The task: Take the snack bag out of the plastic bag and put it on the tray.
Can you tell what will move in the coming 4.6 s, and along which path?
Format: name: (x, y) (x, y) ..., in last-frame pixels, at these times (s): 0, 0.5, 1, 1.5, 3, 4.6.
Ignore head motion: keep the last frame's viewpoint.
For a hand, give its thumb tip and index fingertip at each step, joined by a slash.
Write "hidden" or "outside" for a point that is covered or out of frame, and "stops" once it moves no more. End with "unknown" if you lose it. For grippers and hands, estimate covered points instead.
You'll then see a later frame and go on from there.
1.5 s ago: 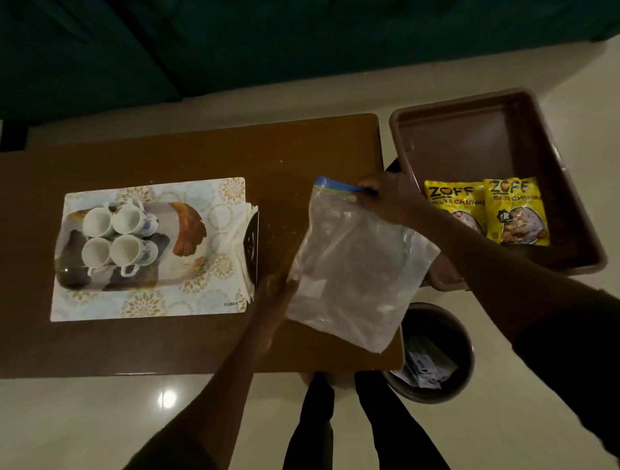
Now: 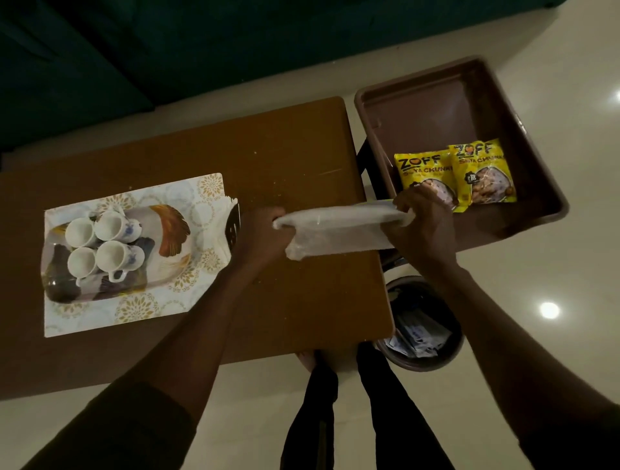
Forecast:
clear zip bag with blue seal: (341, 230) (390, 307) (442, 295) (416, 302) (416, 302) hidden
yellow ZOFF snack bag: (426, 178) (426, 178) (426, 178) (426, 178) (428, 181) (63, 302)
yellow ZOFF snack bag: (482, 172) (482, 172) (482, 172) (482, 172) (472, 172) (160, 220)
left hand: (289, 226)/(285, 234) (402, 297)/(405, 300) (393, 281)/(389, 283) (402, 258)/(405, 259) (441, 180)/(406, 170) (39, 320)/(28, 302)
right hand: (386, 221)/(397, 216) (384, 305)/(397, 285) (451, 303)/(468, 285) (472, 284)/(469, 274) (472, 177)/(505, 163) (149, 224)/(161, 208)

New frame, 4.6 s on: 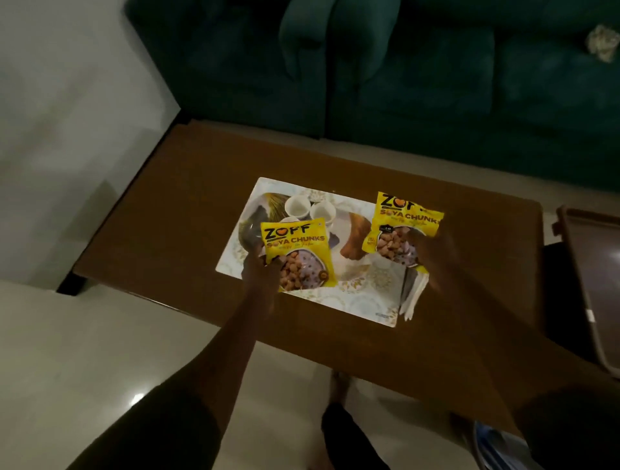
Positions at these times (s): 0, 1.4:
yellow ZOFF snack bag: (298, 255) (262, 221)
yellow ZOFF snack bag: (403, 231) (348, 239)
left hand: (280, 259)/(271, 241) (255, 216)/(241, 193)
right hand: (404, 231)/(411, 223) (358, 238)/(381, 222)

